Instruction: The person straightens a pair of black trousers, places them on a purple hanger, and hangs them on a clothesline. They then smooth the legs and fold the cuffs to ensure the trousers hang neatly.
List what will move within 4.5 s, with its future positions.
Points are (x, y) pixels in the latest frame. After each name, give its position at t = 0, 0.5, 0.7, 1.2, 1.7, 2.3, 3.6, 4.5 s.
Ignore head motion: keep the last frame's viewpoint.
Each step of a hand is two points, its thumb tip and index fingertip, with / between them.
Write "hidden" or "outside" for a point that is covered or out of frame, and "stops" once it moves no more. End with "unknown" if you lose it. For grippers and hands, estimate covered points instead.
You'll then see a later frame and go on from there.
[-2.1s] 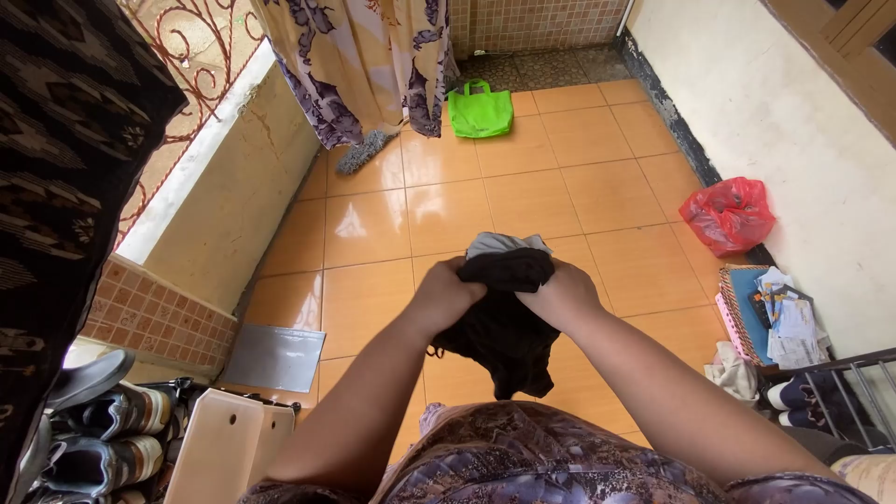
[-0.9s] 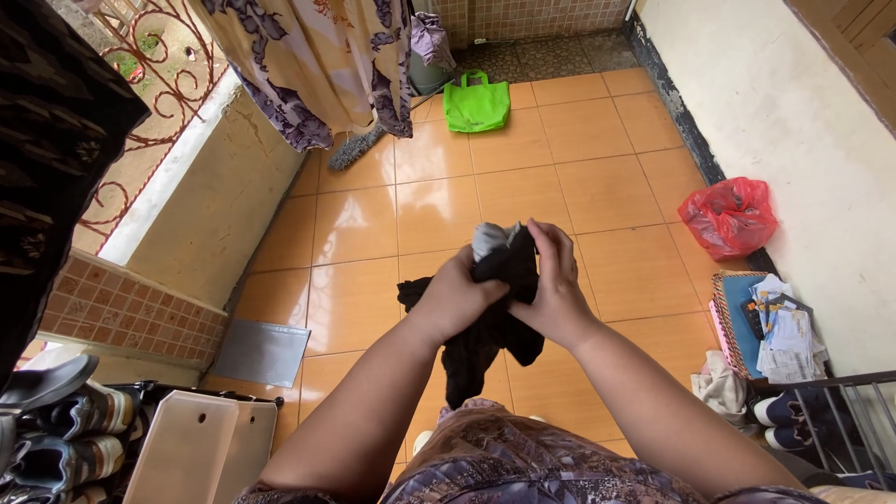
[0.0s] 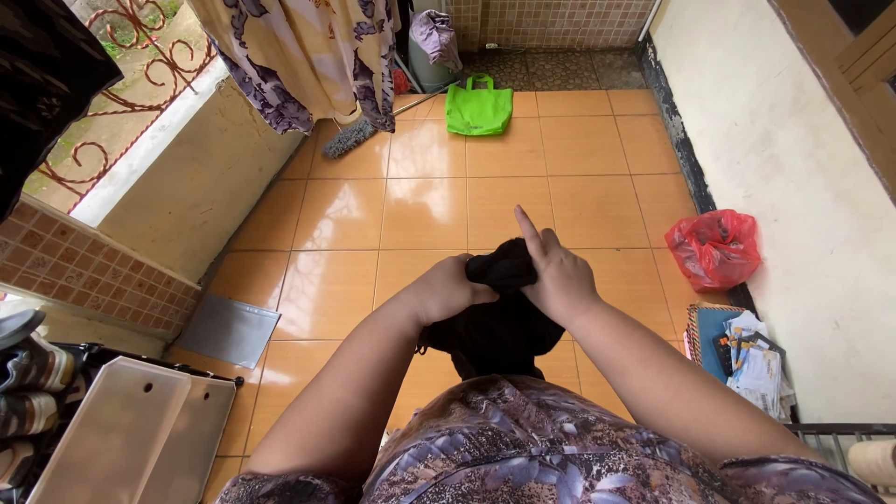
black trousers: (494, 315) (490, 289) (485, 289) (428, 295) (344, 295) (308, 289) (393, 294) (534, 313)
left hand: (501, 302)/(486, 274) (469, 267)/(449, 251) (473, 277)/(471, 243) (392, 284)/(373, 218) (330, 272)/(335, 246) (295, 295)/(288, 246) (380, 272)/(395, 241) (521, 303)/(528, 277)
right hand: (530, 281)/(519, 206) (503, 287)/(505, 207) (505, 269)/(516, 180) (436, 270)/(424, 201) (375, 286)/(359, 200) (332, 277)/(338, 194) (423, 274)/(429, 196) (561, 294)/(585, 206)

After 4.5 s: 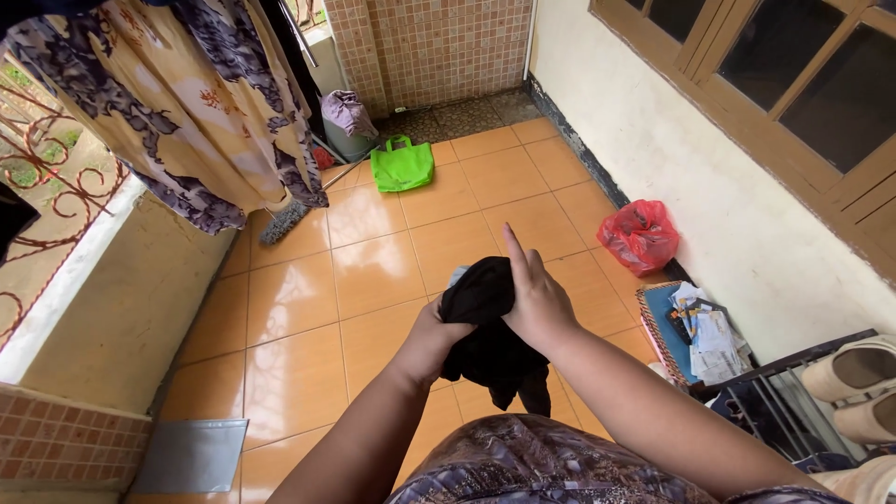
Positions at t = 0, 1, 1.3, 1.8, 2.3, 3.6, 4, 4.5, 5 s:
black trousers: (493, 333) (488, 328) (460, 332) (371, 337) (287, 326) (276, 334) (267, 335) (291, 331) (315, 316)
left hand: (479, 327)/(480, 303) (500, 300)/(493, 284) (459, 302)/(460, 291) (372, 297)/(368, 287) (278, 299)/(295, 290) (280, 336)/(301, 297) (270, 304)/(292, 282) (308, 300)/(313, 276) (291, 277)/(278, 267)
right hand: (511, 308)/(507, 226) (527, 309)/(511, 299) (477, 316)/(465, 310) (403, 300)/(392, 299) (331, 278)/(315, 273) (333, 308)/(333, 260) (312, 301)/(300, 298) (345, 285)/(346, 272) (521, 233)/(528, 230)

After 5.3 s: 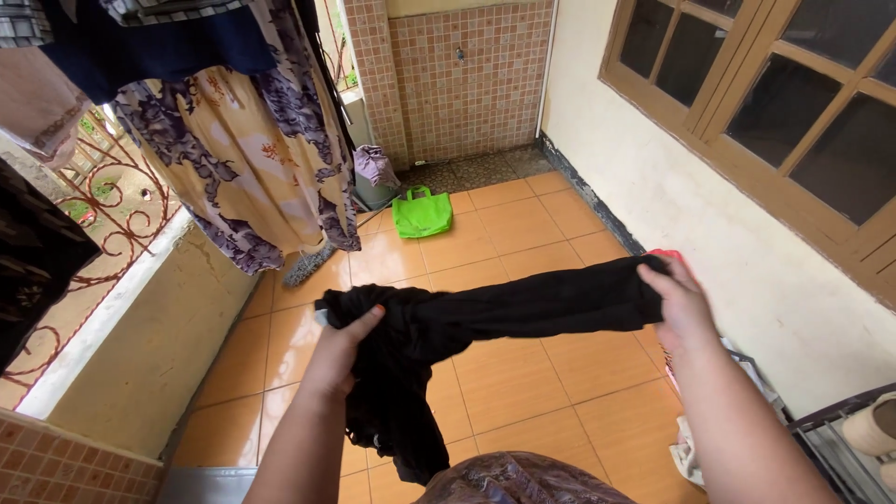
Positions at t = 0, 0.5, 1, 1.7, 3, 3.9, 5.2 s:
black trousers: (409, 347) (447, 338) (555, 323) (564, 334) (499, 362) (374, 376) (314, 362)
left hand: (397, 300)/(367, 297) (387, 293)/(368, 298) (582, 340)/(543, 340) (610, 375)/(583, 344) (480, 331)/(475, 321) (361, 354)/(367, 349) (302, 285)/(321, 305)
right hand: (639, 265)/(646, 256) (773, 291)/(794, 264) (629, 335)/(641, 245) (599, 320)/(609, 251) (536, 331)/(538, 315) (433, 328)/(416, 305) (358, 336)/(356, 306)

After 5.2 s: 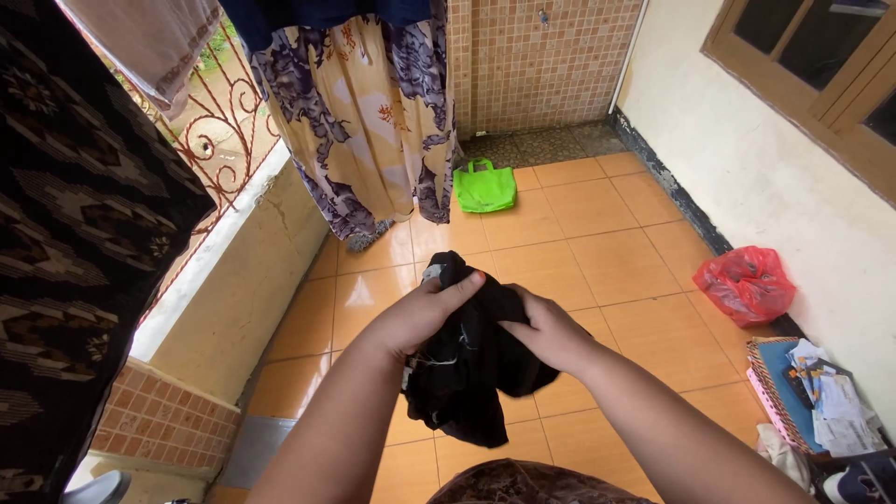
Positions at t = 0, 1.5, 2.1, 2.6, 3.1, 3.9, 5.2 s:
black trousers: (469, 350) (496, 361) (507, 355) (516, 346) (623, 379) (640, 369) (670, 387)
left hand: (497, 273)/(479, 291) (505, 287)/(484, 312) (512, 257)/(476, 288) (466, 230)/(451, 265) (616, 306)/(619, 304) (644, 261)/(649, 283) (611, 277)/(613, 293)
right hand: (502, 325)/(493, 293) (539, 279)/(522, 290) (548, 352)/(549, 341) (603, 325)/(589, 308) (636, 296)/(615, 305) (694, 361)/(689, 341) (765, 336)/(751, 325)

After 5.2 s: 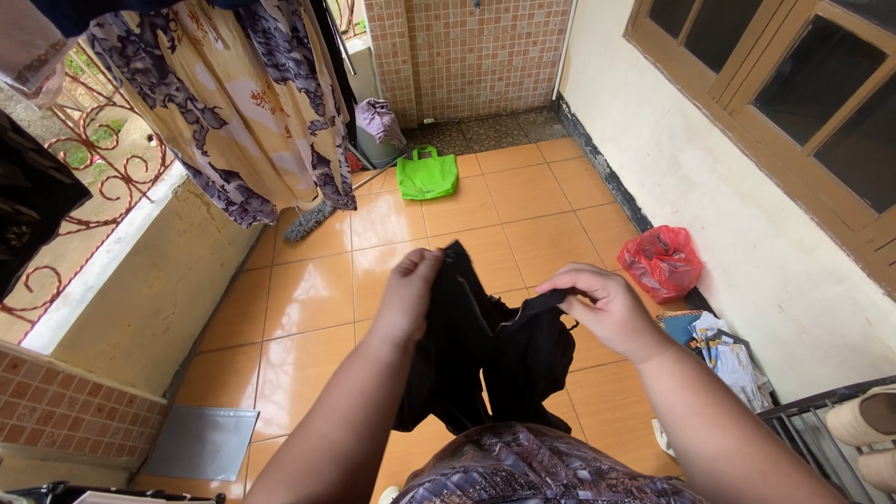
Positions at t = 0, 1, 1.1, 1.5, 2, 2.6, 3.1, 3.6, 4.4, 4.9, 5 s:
black trousers: (479, 350) (440, 360) (445, 359) (461, 356) (482, 342) (534, 326) (553, 329) (530, 305) (441, 344) (329, 363) (325, 364)
left hand: (441, 251)/(444, 266) (464, 297)/(459, 282) (461, 289)/(461, 284) (474, 272)/(473, 288) (491, 253)/(487, 275) (480, 314)/(456, 316) (454, 314)/(431, 300) (428, 297)/(411, 271) (439, 246)/(437, 265) (375, 298)/(365, 274) (351, 302)/(345, 264)
right hand: (553, 299)/(540, 290) (485, 298)/(475, 281) (481, 296)/(476, 282) (491, 284)/(485, 289) (531, 288)/(528, 292) (578, 263)/(610, 273) (650, 291)/(680, 292) (664, 286)/(674, 265) (472, 302)/(458, 289) (381, 335)/(384, 323) (382, 338)/(383, 328)

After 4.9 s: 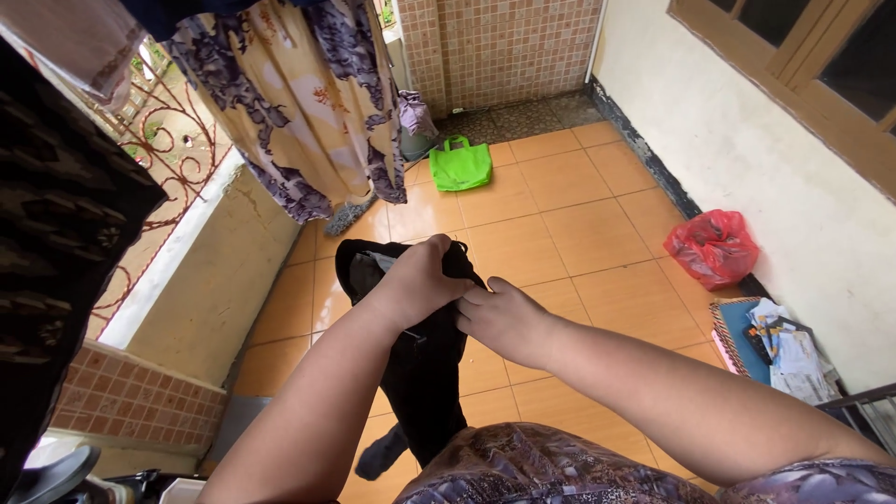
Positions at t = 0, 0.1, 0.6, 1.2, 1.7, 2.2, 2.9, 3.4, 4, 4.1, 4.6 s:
black trousers: (420, 350) (413, 351) (415, 345) (386, 328) (388, 319) (385, 298) (476, 340) (515, 277) (613, 301) (624, 309) (605, 352)
left hand: (468, 285)/(451, 262) (441, 289)/(429, 252) (389, 285)/(398, 259) (376, 265)/(405, 263) (318, 250)/(342, 242) (269, 259)/(288, 245) (474, 252)/(481, 259) (530, 219)/(534, 226) (590, 270)/(586, 283) (589, 253)/(591, 263) (648, 260)/(630, 244)
right hand: (464, 323)/(467, 310) (462, 325)/(462, 316) (429, 328)/(428, 325) (437, 297)/(429, 282) (463, 312)/(479, 290) (451, 249)/(447, 268) (484, 256)/(470, 253) (516, 299)/(534, 282) (635, 210)/(618, 195) (641, 219)/(637, 201) (607, 318)/(599, 295)

